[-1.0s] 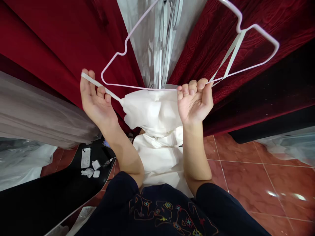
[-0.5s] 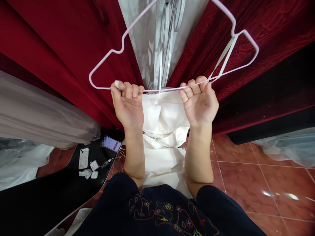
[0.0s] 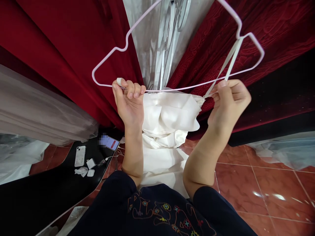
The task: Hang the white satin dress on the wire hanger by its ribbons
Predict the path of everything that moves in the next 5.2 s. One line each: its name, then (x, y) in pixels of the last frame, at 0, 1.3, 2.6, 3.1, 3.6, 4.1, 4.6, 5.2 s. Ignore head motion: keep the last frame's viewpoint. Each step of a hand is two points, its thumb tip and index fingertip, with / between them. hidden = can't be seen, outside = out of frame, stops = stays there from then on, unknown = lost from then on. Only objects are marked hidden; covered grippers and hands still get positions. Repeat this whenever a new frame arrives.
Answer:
pale pink wire hanger: (178, 46) (201, 43) (196, 49) (182, 48) (165, 49) (168, 46) (174, 47) (193, 50)
white satin dress: (165, 134) (165, 134) (161, 135) (158, 136) (158, 134) (162, 136) stops
left hand: (112, 84)/(124, 89) (118, 82)/(118, 76) (101, 49)/(96, 47) (98, 76)/(102, 69) (99, 74)/(108, 86) (102, 76)/(110, 87) (109, 81)/(116, 91) (119, 87)/(127, 95)
right hand: (220, 83)/(218, 91) (232, 77)/(212, 88) (224, 79)/(207, 89) (215, 82)/(199, 92) (238, 84)/(235, 72) (248, 66)/(248, 51) (248, 47)/(253, 38) (214, 83)/(196, 90)

